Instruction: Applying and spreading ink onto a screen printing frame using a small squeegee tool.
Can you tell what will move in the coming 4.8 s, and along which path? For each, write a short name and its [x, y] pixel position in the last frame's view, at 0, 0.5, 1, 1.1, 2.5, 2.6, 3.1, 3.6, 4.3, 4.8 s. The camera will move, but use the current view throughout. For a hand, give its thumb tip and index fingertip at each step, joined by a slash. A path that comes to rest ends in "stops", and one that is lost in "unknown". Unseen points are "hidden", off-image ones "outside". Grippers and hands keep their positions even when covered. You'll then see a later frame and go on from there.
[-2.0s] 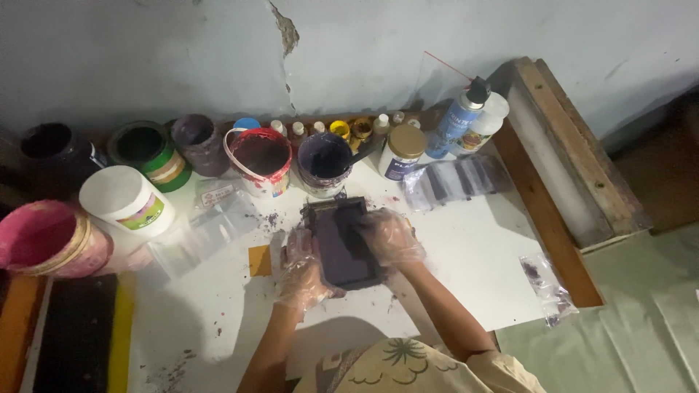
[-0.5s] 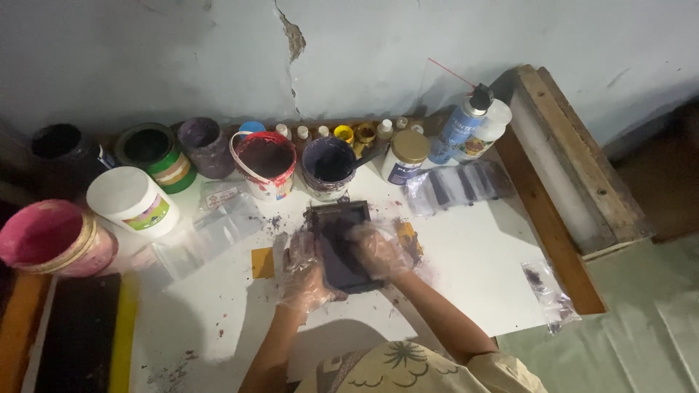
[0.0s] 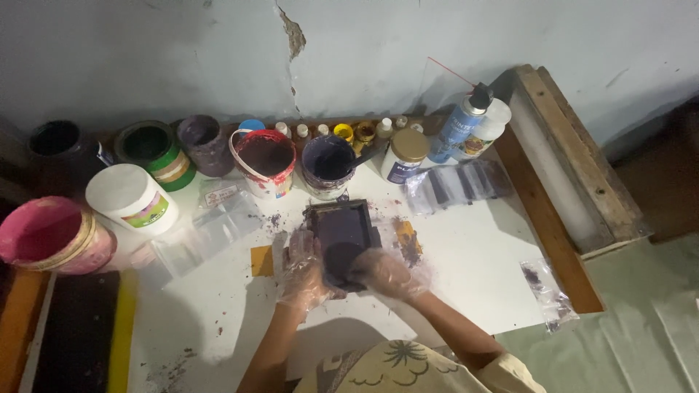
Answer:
dark ink-soaked pad: [345, 263] [353, 244] [352, 243] [351, 243] [342, 226] [343, 227] [348, 262] [354, 218] [352, 249] [351, 238]
right hand: [350, 276]/[348, 271] [358, 247]/[357, 246] [357, 246]/[359, 249] [357, 247]/[357, 252] [352, 234]/[350, 231] [352, 237]/[349, 234] [349, 272]/[346, 270] [349, 221]/[351, 231] [356, 227]/[352, 227] [360, 249]/[357, 244]

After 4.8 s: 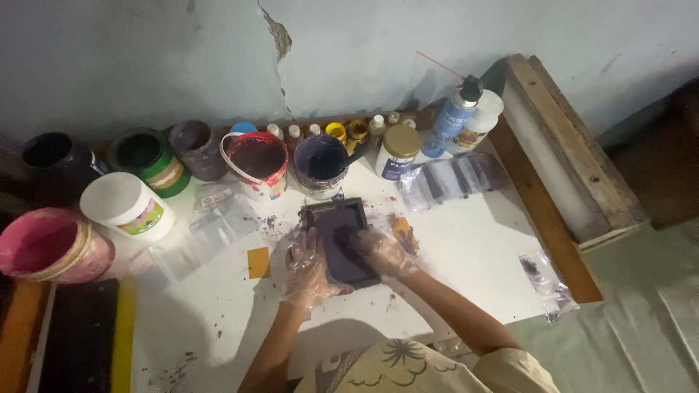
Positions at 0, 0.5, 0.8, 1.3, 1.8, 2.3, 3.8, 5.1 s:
small ink-stained screen printing frame: [341, 245] [342, 244] [341, 246] [341, 244] [342, 245] [339, 248] [343, 245] [308, 249]
dark ink-soaked pad: [347, 237] [353, 233] [349, 223] [361, 267] [363, 270] [384, 258] [384, 254] [353, 254]
left hand: [348, 291]/[319, 234] [351, 289]/[319, 232] [347, 289]/[317, 234] [349, 291]/[317, 234] [349, 291]/[323, 233] [332, 261]/[309, 224] [296, 266]/[287, 241] [284, 248]/[273, 250]
right hand: [357, 247]/[354, 242] [363, 242]/[363, 238] [361, 234]/[360, 230] [371, 282]/[366, 278] [362, 289]/[356, 284] [370, 265]/[373, 257] [378, 258]/[379, 257] [358, 248]/[363, 251]

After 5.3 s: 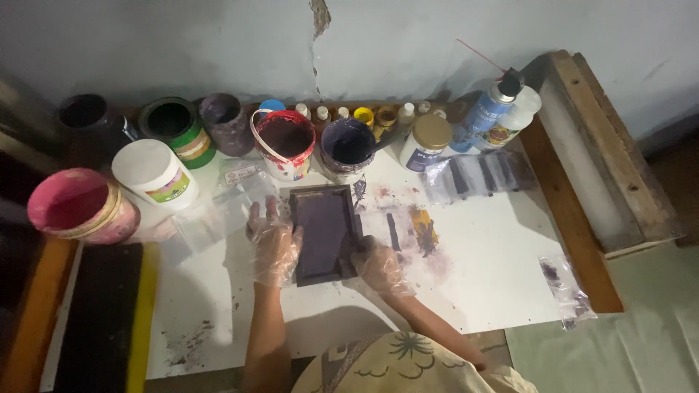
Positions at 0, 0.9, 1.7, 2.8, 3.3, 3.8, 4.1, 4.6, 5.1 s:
dark ink-soaked pad: [367, 245] [360, 250] [336, 251] [315, 231] [335, 220] [322, 249] [324, 212] [324, 219] [320, 223]
left hand: [299, 230]/[290, 230] [297, 235]/[281, 211] [322, 287]/[287, 232] [332, 281]/[288, 235] stops
right hand: [357, 252]/[359, 251] [346, 253]/[356, 257] [337, 271]/[337, 269] [324, 244]/[324, 242] [328, 226]/[328, 223] [332, 258]/[326, 254] [323, 217]/[323, 214] [328, 230]/[322, 225] [319, 230]/[318, 228]

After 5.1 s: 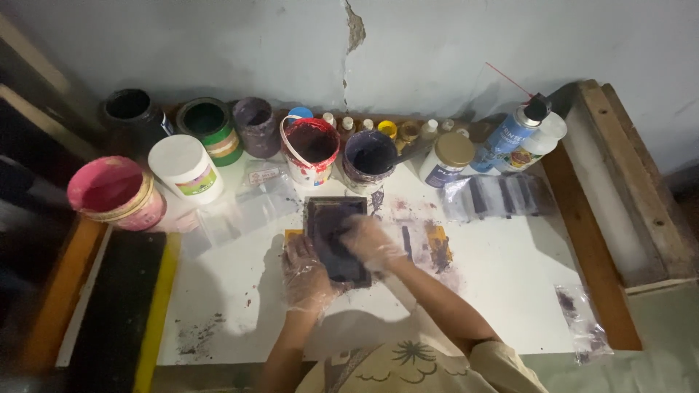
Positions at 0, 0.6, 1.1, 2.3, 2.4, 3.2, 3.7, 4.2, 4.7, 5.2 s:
dark ink-soaked pad: [341, 229] [346, 214] [342, 219] [347, 233] [347, 218] [340, 255] [347, 222] [347, 248] [339, 229] [345, 232]
right hand: [339, 236]/[338, 234] [345, 218]/[344, 213] [340, 226]/[337, 219] [346, 240]/[342, 236] [349, 220]/[350, 220] [344, 260]/[338, 259] [350, 229]/[350, 227] [354, 262]/[347, 264] [350, 239]/[346, 238] [349, 242]/[345, 241]

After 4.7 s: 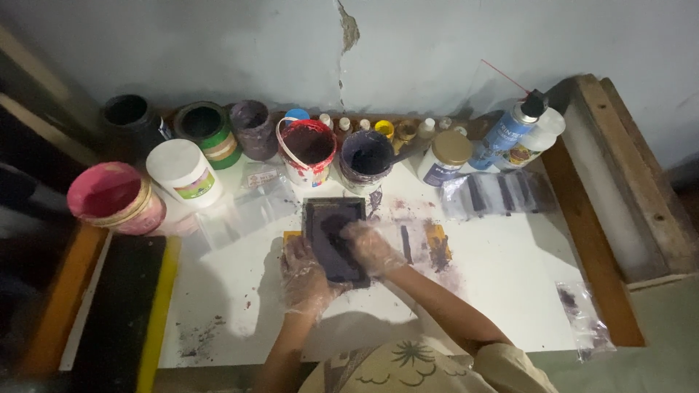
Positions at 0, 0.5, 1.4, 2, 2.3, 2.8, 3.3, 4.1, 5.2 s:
small ink-stained screen printing frame: [336, 242] [336, 245] [336, 246] [337, 245] [337, 245] [336, 245] [339, 243] [342, 244] [375, 243]
dark ink-soaked pad: [336, 229] [343, 233] [342, 259] [352, 272] [351, 270] [364, 258] [370, 255] [377, 255] [420, 256]
left hand: [346, 284]/[303, 240] [347, 286]/[304, 242] [346, 284]/[305, 242] [321, 249]/[296, 225] [300, 246]/[297, 236] [296, 252]/[299, 247] [297, 250]/[298, 246] [297, 262]/[302, 243] [305, 251]/[304, 236]
right hand: [348, 239]/[344, 239] [346, 243]/[343, 242] [348, 270]/[345, 269] [350, 283]/[355, 286] [352, 281]/[357, 285] [361, 265]/[370, 264] [369, 260]/[377, 258] [373, 261]/[378, 261] [421, 251]/[415, 257]

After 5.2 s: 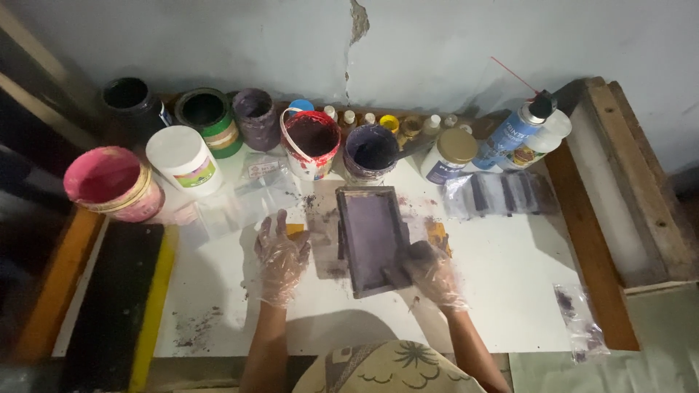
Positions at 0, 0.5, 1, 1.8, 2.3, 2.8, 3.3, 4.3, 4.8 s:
small ink-stained screen printing frame: [375, 239] [386, 239] [380, 234] [282, 242] [187, 308] [184, 303] [184, 292] stops
dark ink-soaked pad: [419, 253] [432, 256] [425, 254] [327, 255] [227, 320] [217, 327] [247, 308] [479, 232] [461, 221]
left hand: [303, 244]/[303, 229] [311, 246]/[316, 230] [312, 242]/[312, 233] [256, 276]/[246, 267] [135, 338]/[132, 328] [140, 325]/[114, 324] [108, 323]/[91, 324] [314, 227]/[313, 215] [309, 222]/[308, 206]
right hand: [420, 249]/[414, 255] [422, 266]/[420, 257] [407, 265]/[422, 243] [318, 272]/[320, 262] [208, 338]/[223, 341] [203, 338]/[216, 342] [227, 315]/[236, 318] [471, 226]/[475, 222] [442, 217]/[440, 212]

